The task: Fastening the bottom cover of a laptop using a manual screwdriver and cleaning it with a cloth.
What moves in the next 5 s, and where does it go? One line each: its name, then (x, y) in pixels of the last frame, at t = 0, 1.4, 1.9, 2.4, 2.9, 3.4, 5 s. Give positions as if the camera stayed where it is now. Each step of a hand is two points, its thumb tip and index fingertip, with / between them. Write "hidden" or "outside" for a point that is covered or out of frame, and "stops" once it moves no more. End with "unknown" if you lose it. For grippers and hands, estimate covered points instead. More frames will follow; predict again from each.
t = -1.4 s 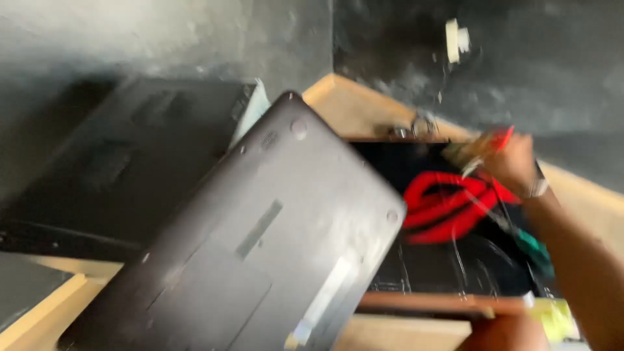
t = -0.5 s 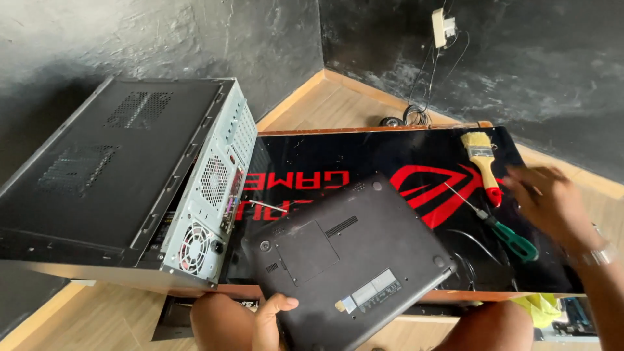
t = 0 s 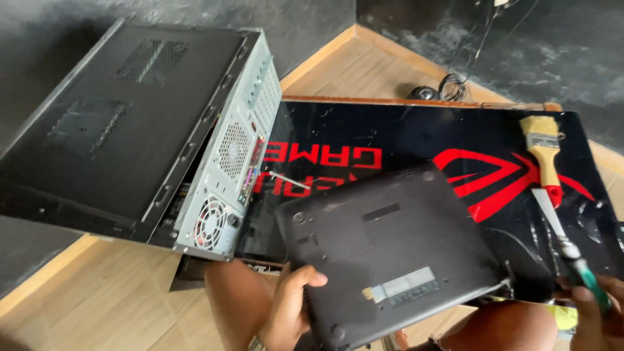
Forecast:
dark grey laptop: (388, 255) (424, 213) (415, 213) stops
green-handled screwdriver: (579, 268) (557, 241) (518, 253) (521, 255) (555, 301) (507, 222) (617, 268)
left hand: (321, 278)/(322, 254) (464, 211)/(449, 151) (461, 230)/(483, 208) (485, 260)/(508, 234) (482, 261)/(516, 248) (471, 244)/(507, 234) (449, 261)/(493, 215)
right hand: (576, 284)/(583, 278) (559, 251)/(606, 223) (508, 267)/(538, 234) (522, 265)/(565, 223) outside/(588, 257) (528, 245)/(545, 202) (587, 279)/(622, 258)

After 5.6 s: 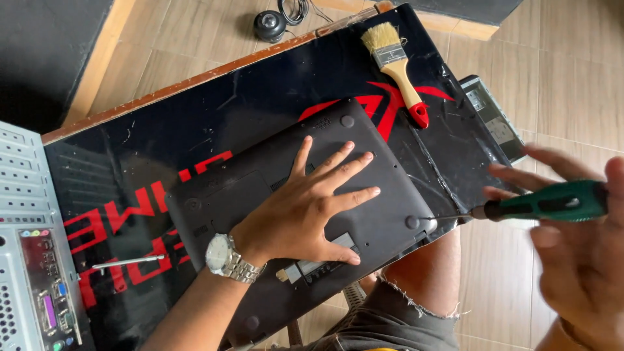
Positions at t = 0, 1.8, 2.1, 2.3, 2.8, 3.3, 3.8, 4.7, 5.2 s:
green-handled screwdriver: (522, 207) (422, 258) (416, 253) (412, 249) (401, 240) (342, 279) (359, 266) (380, 299) (337, 296)
left hand: (353, 266)/(378, 193) (312, 242)/(327, 152) (311, 243)/(326, 152) (309, 239)/(324, 151) (308, 238)/(325, 152) (309, 242)/(327, 153) (310, 242)/(326, 153) (322, 232)/(332, 147) (294, 186)/(280, 135)
right hand: (538, 230)/(599, 167) (453, 250)/(418, 242) unknown

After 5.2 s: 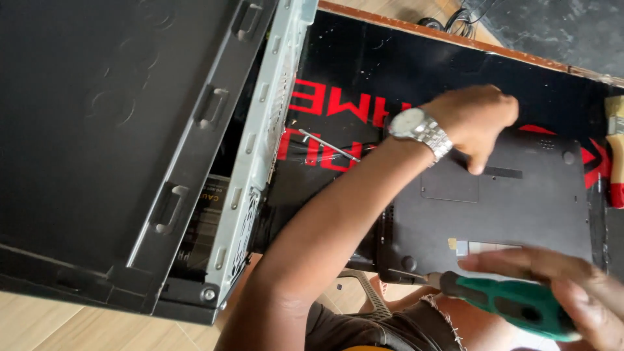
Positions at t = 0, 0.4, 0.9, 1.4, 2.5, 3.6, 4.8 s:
green-handled screwdriver: (478, 292) (467, 294) (463, 284) (475, 266) (467, 190) (460, 229) (453, 170)
left hand: (475, 179)/(498, 131) (468, 176)/(477, 132) (466, 177)/(479, 131) (466, 175)/(480, 134) (497, 144)/(490, 141) (527, 126)/(539, 124) (485, 133)/(469, 112)
right hand: (558, 304)/(499, 273) (514, 349)/(490, 285) (485, 285)/(454, 275) (466, 275)/(481, 235) (475, 211)/(555, 135) (490, 268)/(518, 211) (446, 208)/(462, 135)

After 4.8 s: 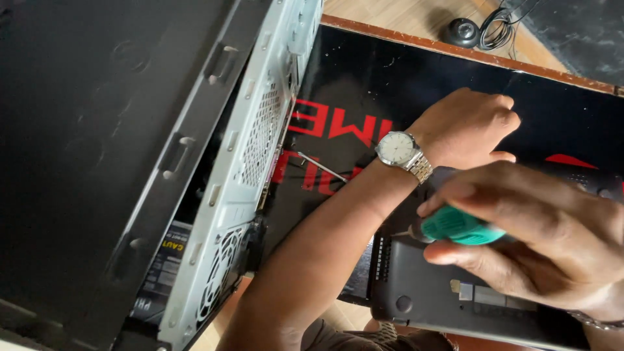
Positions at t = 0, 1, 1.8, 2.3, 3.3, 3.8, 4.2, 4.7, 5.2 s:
green-handled screwdriver: (447, 227) outside outside outside outside outside outside outside outside
left hand: (508, 160)/(490, 136) (501, 213)/(488, 174) (606, 262)/(618, 208) outside outside (623, 258)/outside outside/(622, 228) (623, 248)/outside (549, 274)/(587, 187)
right hand: (439, 265)/(455, 193) (595, 220)/(605, 177) outside outside outside outside outside outside outside

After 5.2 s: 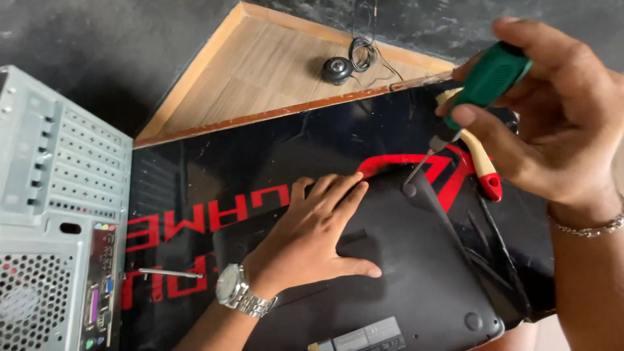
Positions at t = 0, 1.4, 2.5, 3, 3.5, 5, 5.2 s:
green-handled screwdriver: (466, 105) (474, 107) (466, 112) (484, 107) (486, 109) (483, 111) (484, 106)
left hand: (380, 277)/(366, 189) (382, 275)/(374, 190) (380, 275)/(370, 192) (368, 275)/(364, 190) (318, 189)/(311, 173) (319, 185)/(319, 184) (319, 185)/(319, 184)
right hand: (460, 117)/(501, 31) (484, 109)/(520, 50) (470, 101)/(506, 34) (495, 75)/(487, 91) (529, 147)/(485, 64) (493, 83)/(518, 32) (478, 89)/(518, 29)

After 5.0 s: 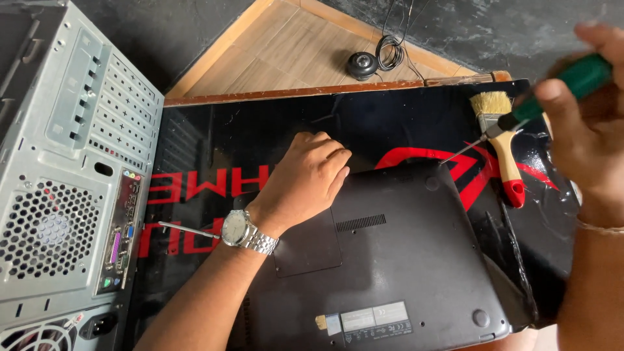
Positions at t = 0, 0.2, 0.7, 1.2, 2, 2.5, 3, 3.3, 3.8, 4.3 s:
green-handled screwdriver: (527, 110) (528, 105) (527, 105) (517, 96) (261, 157) (223, 142) (208, 147) (192, 144) (200, 140) (187, 141)
left hand: (346, 165)/(345, 165) (346, 166)/(346, 165) (347, 161)/(338, 175) (344, 164)/(340, 172) (298, 126)/(270, 146) (300, 120)/(264, 136) (277, 105)/(258, 134) (242, 92)/(255, 94) (207, 122)/(184, 94) (167, 108)/(178, 84)
right hand: (543, 81)/(578, 32) (525, 88)/(580, 29) (527, 90)/(546, 104) (487, 114)/(590, 11) (269, 176)/(250, 77) (238, 168)/(204, 71) (227, 148)/(186, 76) (217, 151)/(158, 83) (198, 165)/(216, 64) (191, 165)/(207, 82)

